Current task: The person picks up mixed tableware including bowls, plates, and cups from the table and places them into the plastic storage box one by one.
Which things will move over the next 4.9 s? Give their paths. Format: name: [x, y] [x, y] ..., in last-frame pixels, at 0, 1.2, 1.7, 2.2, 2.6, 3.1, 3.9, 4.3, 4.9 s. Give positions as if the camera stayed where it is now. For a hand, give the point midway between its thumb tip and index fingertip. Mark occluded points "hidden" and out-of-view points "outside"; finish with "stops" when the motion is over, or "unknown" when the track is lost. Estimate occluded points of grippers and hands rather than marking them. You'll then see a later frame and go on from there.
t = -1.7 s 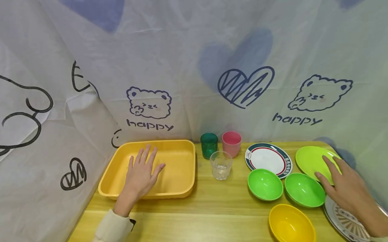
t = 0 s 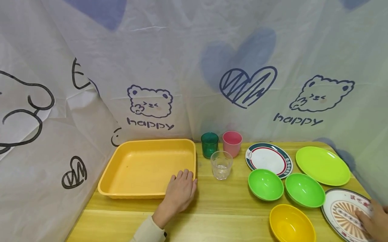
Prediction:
white plate with orange sunburst: hidden hidden hidden hidden [333, 177] [309, 170] [274, 163] [258, 162] [238, 161]

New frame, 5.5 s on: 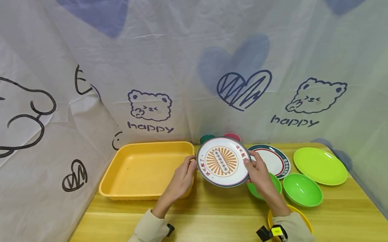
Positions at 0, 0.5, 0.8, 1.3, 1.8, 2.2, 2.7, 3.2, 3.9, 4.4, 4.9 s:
white plate with orange sunburst: [223, 162] [219, 163] [215, 164] [183, 161] [158, 161] [146, 163] [143, 165] [141, 168] [140, 170] stops
lime green plate: [320, 166] [320, 166] [320, 166] [320, 166] [320, 166] [320, 166] [320, 166] [317, 165] [318, 165] [326, 169] [333, 170]
left hand: [195, 158] [197, 157] [194, 157] [164, 155] [143, 159] [130, 162] [126, 163] [125, 167] [127, 169] [130, 169] [126, 168]
right hand: [242, 153] [238, 153] [236, 154] [265, 145] [295, 156] [309, 162] [326, 163] [328, 168] [328, 174] [338, 174] [350, 174]

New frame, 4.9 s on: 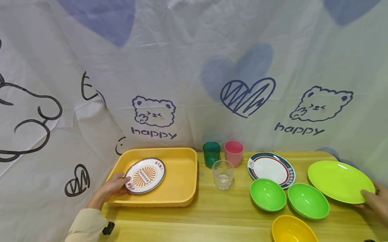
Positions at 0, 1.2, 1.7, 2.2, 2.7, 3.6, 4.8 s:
lime green plate: [341, 182] [320, 168] [306, 168] [290, 167] [279, 165] [260, 167] [235, 176]
left hand: [129, 173] [141, 161] [149, 160] [165, 159] [175, 157] [191, 158] [209, 162]
right hand: [358, 184] [338, 166] [323, 165] [307, 163] [297, 160] [278, 160] [253, 164]

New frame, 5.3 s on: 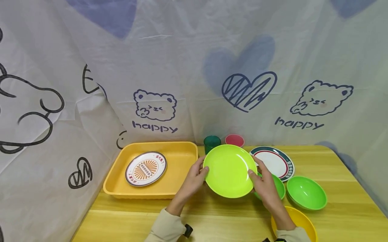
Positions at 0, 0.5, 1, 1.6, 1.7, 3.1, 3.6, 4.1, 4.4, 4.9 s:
lime green plate: [230, 171] [221, 171] [200, 163] [170, 159] [167, 159] [144, 167] [147, 167] [148, 166] [147, 167] [144, 168]
white plate with teal and red rim: [273, 163] [273, 163] [273, 163] [273, 163] [273, 163] hidden [270, 161] [275, 156] [285, 151] [292, 151]
left hand: [207, 158] [200, 157] [181, 151] [152, 151] [150, 152] [128, 165] [134, 166] [135, 169] [135, 169] [141, 157]
right hand: [246, 160] [239, 161] [247, 161] [268, 162] [270, 162] unknown

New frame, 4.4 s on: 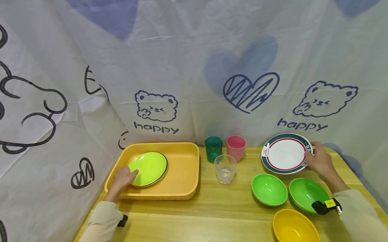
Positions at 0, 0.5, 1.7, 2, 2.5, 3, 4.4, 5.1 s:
white plate with teal and red rim: [287, 153] [294, 153] [288, 148] [283, 148] [274, 149] [261, 152] [225, 167] [213, 165]
left hand: [136, 170] [142, 158] [166, 142] [173, 140] [183, 143] [194, 146] [206, 156] [194, 154]
right hand: [300, 146] [312, 148] [306, 149] [302, 149] [293, 150] [280, 149] [244, 158] [246, 160]

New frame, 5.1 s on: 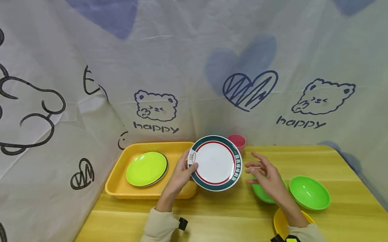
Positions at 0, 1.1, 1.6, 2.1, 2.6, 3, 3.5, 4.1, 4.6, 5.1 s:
white plate with teal and red rim: [215, 163] [144, 160] [143, 163] [144, 166] [146, 167] stops
green bowl: [310, 193] [310, 193] [310, 193] [311, 190] [311, 192] [316, 191] [324, 180] [319, 167] [310, 157] [307, 151]
left hand: [195, 153] [130, 153] [129, 156] [131, 161] [133, 167] [134, 169] [133, 161] [147, 147] [160, 141] [166, 137]
right hand: [246, 158] [283, 179] [294, 178] [302, 177] [306, 178] [313, 177] [325, 169] [323, 161] [316, 153] [313, 148]

